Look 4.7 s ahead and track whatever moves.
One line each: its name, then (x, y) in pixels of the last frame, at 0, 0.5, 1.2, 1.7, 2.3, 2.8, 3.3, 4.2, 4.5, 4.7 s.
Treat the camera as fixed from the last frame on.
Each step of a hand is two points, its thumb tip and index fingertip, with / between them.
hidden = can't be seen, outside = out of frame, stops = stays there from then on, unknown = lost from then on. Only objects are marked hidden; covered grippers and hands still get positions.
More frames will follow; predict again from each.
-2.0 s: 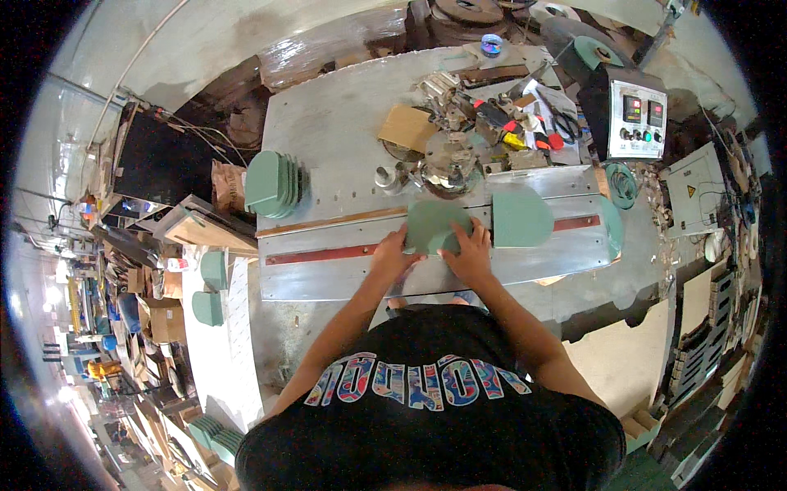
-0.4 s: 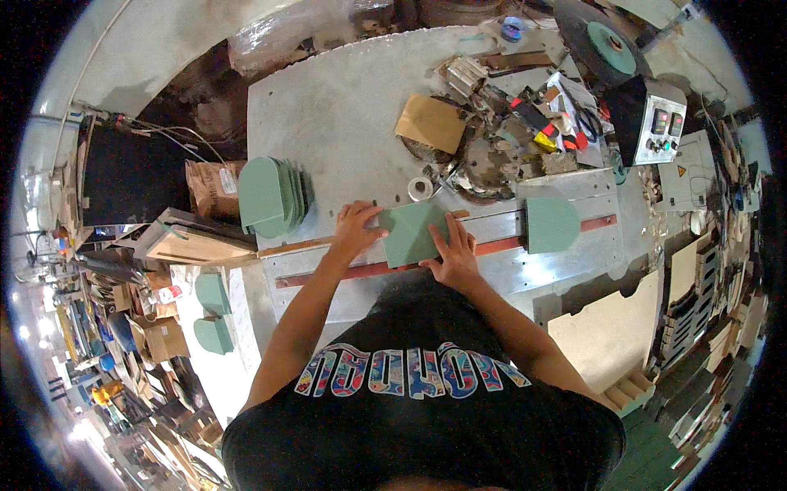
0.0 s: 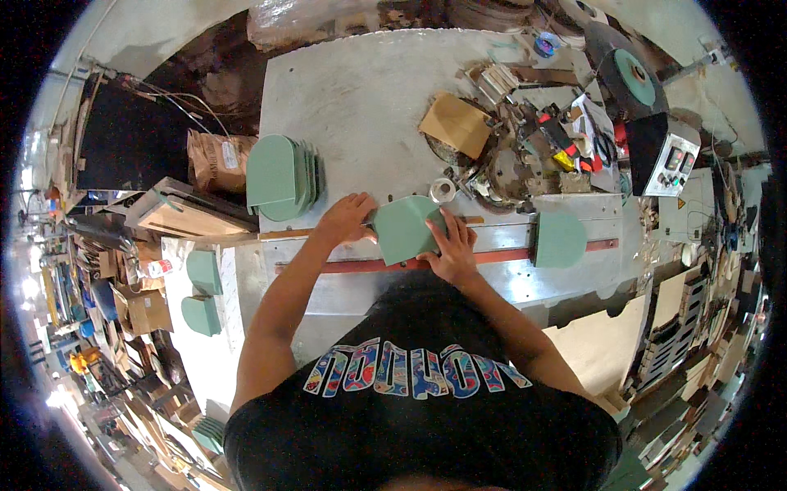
green arch-shaped board: (408, 228) (399, 218) (401, 195) (390, 177) (362, 210) (386, 279) (410, 279) (394, 283) (336, 301) (295, 265)
left hand: (372, 240)/(376, 205) (372, 242)/(376, 195) (395, 229)/(370, 186) (399, 215)/(364, 186) (349, 219)/(351, 218) (371, 261)/(371, 248) (361, 253)/(354, 244) (321, 269)/(336, 236) (305, 277)/(334, 261) (300, 274)/(313, 260)
right hand: (422, 256)/(432, 221) (427, 238)/(456, 206) (449, 224)/(461, 203) (388, 222)/(398, 185) (382, 173)/(375, 171) (422, 249)/(418, 202) (430, 262)/(438, 225) (426, 259)/(432, 226) (393, 282)/(381, 281) (367, 246)/(350, 225)

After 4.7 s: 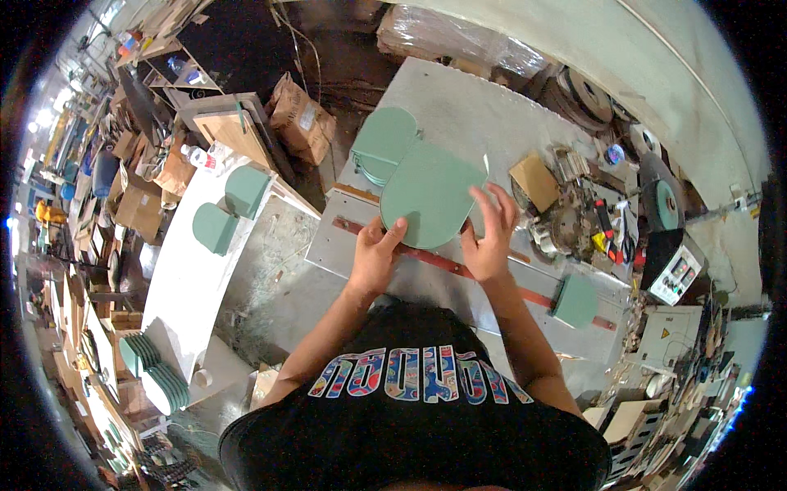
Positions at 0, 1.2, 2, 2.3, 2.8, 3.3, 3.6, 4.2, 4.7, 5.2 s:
green arch-shaped board: (429, 194) (386, 141) (396, 143) stops
green arch-shaped board: (577, 301) (577, 301) (577, 301) (577, 301) (578, 304) (566, 300) (530, 293) (513, 275) stops
left hand: (400, 216)/(411, 214) (369, 176)/(367, 175) (430, 234)/(432, 232) (497, 276)/(495, 270) (533, 315)/(532, 296) (531, 320)/(537, 286) (500, 309)/(504, 277) (475, 292)/(489, 255) (470, 287)/(481, 260) (468, 286)/(481, 261)
right hand: (469, 221)/(474, 193) (411, 170)/(419, 156) (457, 256)/(457, 256) (496, 285)/(499, 284) (560, 327)/(571, 325) (557, 313)/(576, 299) (523, 314)/(541, 296) (504, 296)/(525, 278) stops

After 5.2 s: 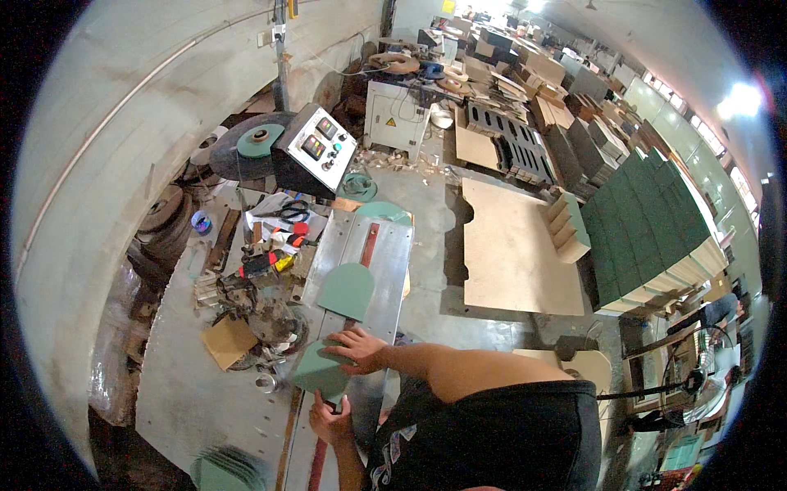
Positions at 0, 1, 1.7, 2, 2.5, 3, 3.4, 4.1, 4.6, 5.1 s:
green arch-shaped board: (321, 369) (323, 370) (324, 367) (322, 364) (309, 386) (305, 405) (295, 415) (279, 413) (266, 405) (247, 410)
left hand: (343, 401)/(316, 392) (346, 392)/(301, 391) (350, 386)/(299, 389) (346, 384)/(299, 386) (304, 403)/(273, 398) (314, 435)/(279, 413) (309, 444)/(270, 414) (308, 438)/(257, 420) (299, 421)/(251, 422) (290, 414)/(255, 433)
right hand: (346, 366)/(325, 349) (358, 375)/(328, 352) (353, 371)/(326, 345) (351, 371)/(326, 343) (341, 388)/(312, 364) (338, 402)/(306, 384) (328, 404)/(300, 384) (309, 390)/(299, 366) (311, 385)/(299, 366) (278, 426)/(249, 405)

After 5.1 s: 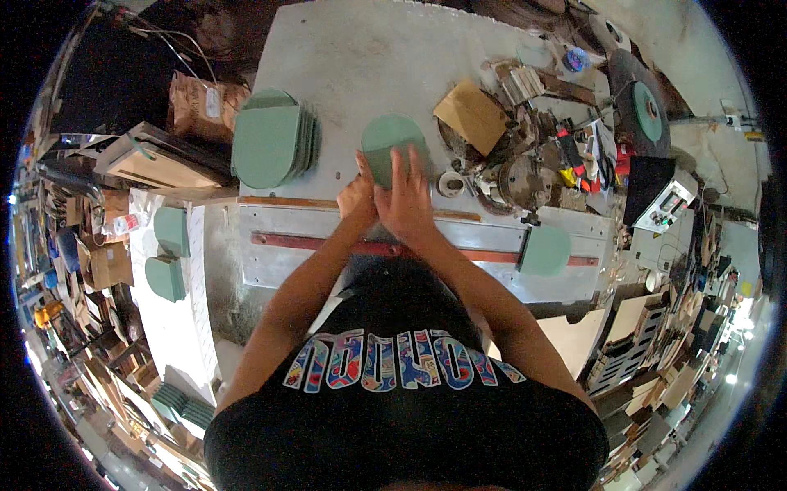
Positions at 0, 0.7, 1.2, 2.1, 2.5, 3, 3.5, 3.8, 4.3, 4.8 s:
green arch-shaped board: (393, 150) (376, 188) (445, 262) (457, 291) (474, 249) (451, 299) (432, 275) (410, 245) (331, 194) (235, 221)
left hand: (394, 194)/(354, 154) (358, 204)/(357, 185) (424, 258)/(398, 216) (440, 257)/(441, 253) (341, 252)/(334, 252) (358, 300)/(366, 264) (390, 305)/(364, 248) (376, 283)/(348, 235) (311, 259)/(305, 234) (209, 206)/(206, 190)
right hand: (382, 190)/(404, 154) (413, 166)/(407, 144) (472, 267)/(482, 233) (472, 287)/(487, 259) (499, 261)/(507, 234) (482, 300)/(497, 295) (499, 267)/(521, 248) (454, 260)/(459, 226) (360, 238)/(372, 197) (306, 211)/(298, 196)

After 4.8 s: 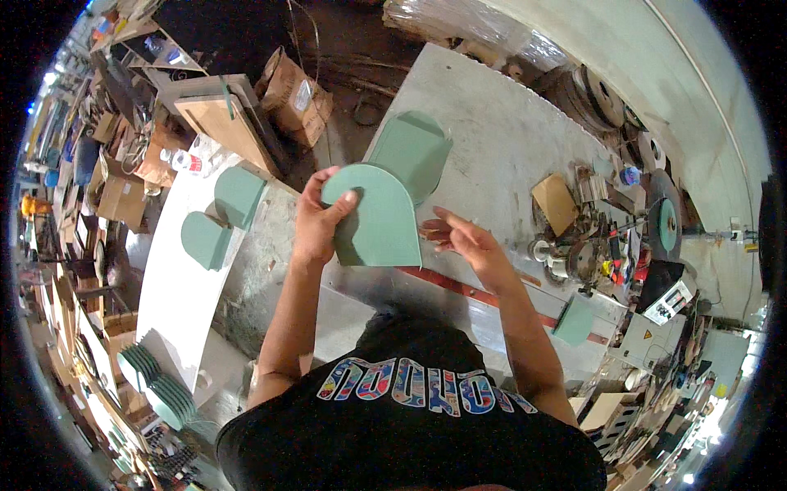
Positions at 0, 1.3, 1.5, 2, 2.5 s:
green arch-shaped board: (373, 217) (408, 148) stops
left hand: (355, 190)/(343, 174) (369, 152)/(369, 149) (369, 151)/(369, 146) (393, 175)/(396, 166) (510, 296)/(517, 290)
right hand: (452, 233)/(436, 219) (436, 170)/(443, 159) (435, 166)/(442, 156) (465, 225)/(462, 224) (491, 321)/(497, 323)

